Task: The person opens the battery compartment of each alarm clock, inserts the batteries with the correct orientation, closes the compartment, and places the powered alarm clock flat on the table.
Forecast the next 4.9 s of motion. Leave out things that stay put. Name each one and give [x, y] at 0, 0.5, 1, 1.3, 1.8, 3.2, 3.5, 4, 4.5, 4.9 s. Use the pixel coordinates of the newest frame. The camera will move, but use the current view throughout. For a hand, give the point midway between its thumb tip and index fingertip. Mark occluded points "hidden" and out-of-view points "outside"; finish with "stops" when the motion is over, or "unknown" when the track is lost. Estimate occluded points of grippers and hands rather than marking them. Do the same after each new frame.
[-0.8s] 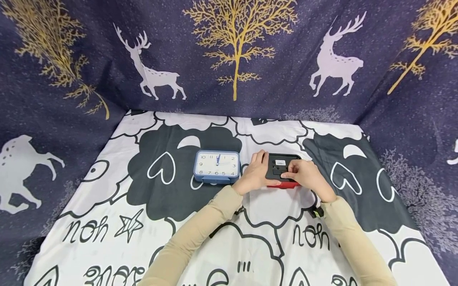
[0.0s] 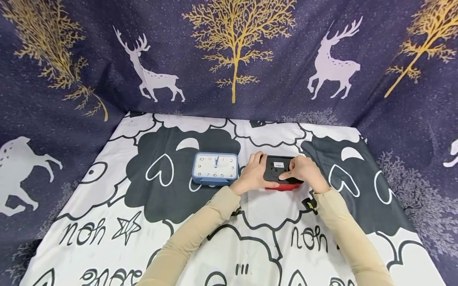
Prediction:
red alarm clock: [280, 171] [280, 171] [280, 171] [280, 171] [279, 171] [280, 169] [281, 167] [284, 163] [284, 160] [286, 157]
black battery cover: [281, 178] [280, 178] [280, 178] [280, 178] [280, 178] [281, 175] [282, 173] [284, 170] [283, 168] [285, 165]
left hand: [272, 169] [270, 169] [265, 167] [264, 168] [263, 169] [260, 165] [261, 163] [264, 159] [269, 157] [265, 153]
right hand: [286, 176] [288, 175] [302, 167] [300, 167] [303, 168] [302, 165] [305, 163] [309, 161] [311, 157] [313, 155]

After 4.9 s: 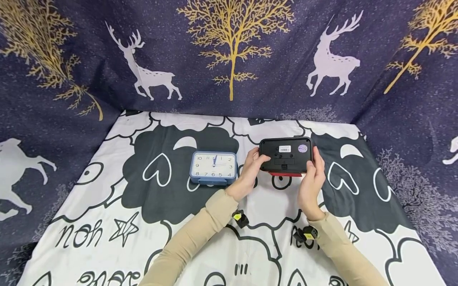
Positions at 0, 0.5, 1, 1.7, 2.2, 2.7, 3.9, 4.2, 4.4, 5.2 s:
left hand: [263, 152] [267, 153] [270, 153] [274, 155] [281, 157] [275, 153] [266, 147] [271, 147] [269, 147] [268, 152]
right hand: [313, 154] [310, 152] [306, 151] [288, 157] [283, 158] [301, 156] [298, 159] [301, 156] [304, 156] [308, 152]

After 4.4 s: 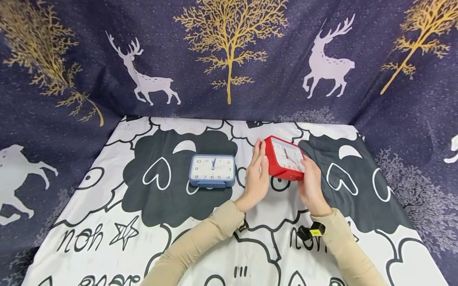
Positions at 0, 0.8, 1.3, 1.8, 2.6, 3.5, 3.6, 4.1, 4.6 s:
red alarm clock: [285, 158] [284, 158] [283, 160] [281, 161] [279, 162] [278, 163] [278, 164] [277, 165] hidden
left hand: [266, 149] [265, 153] [264, 155] [264, 156] [261, 157] stops

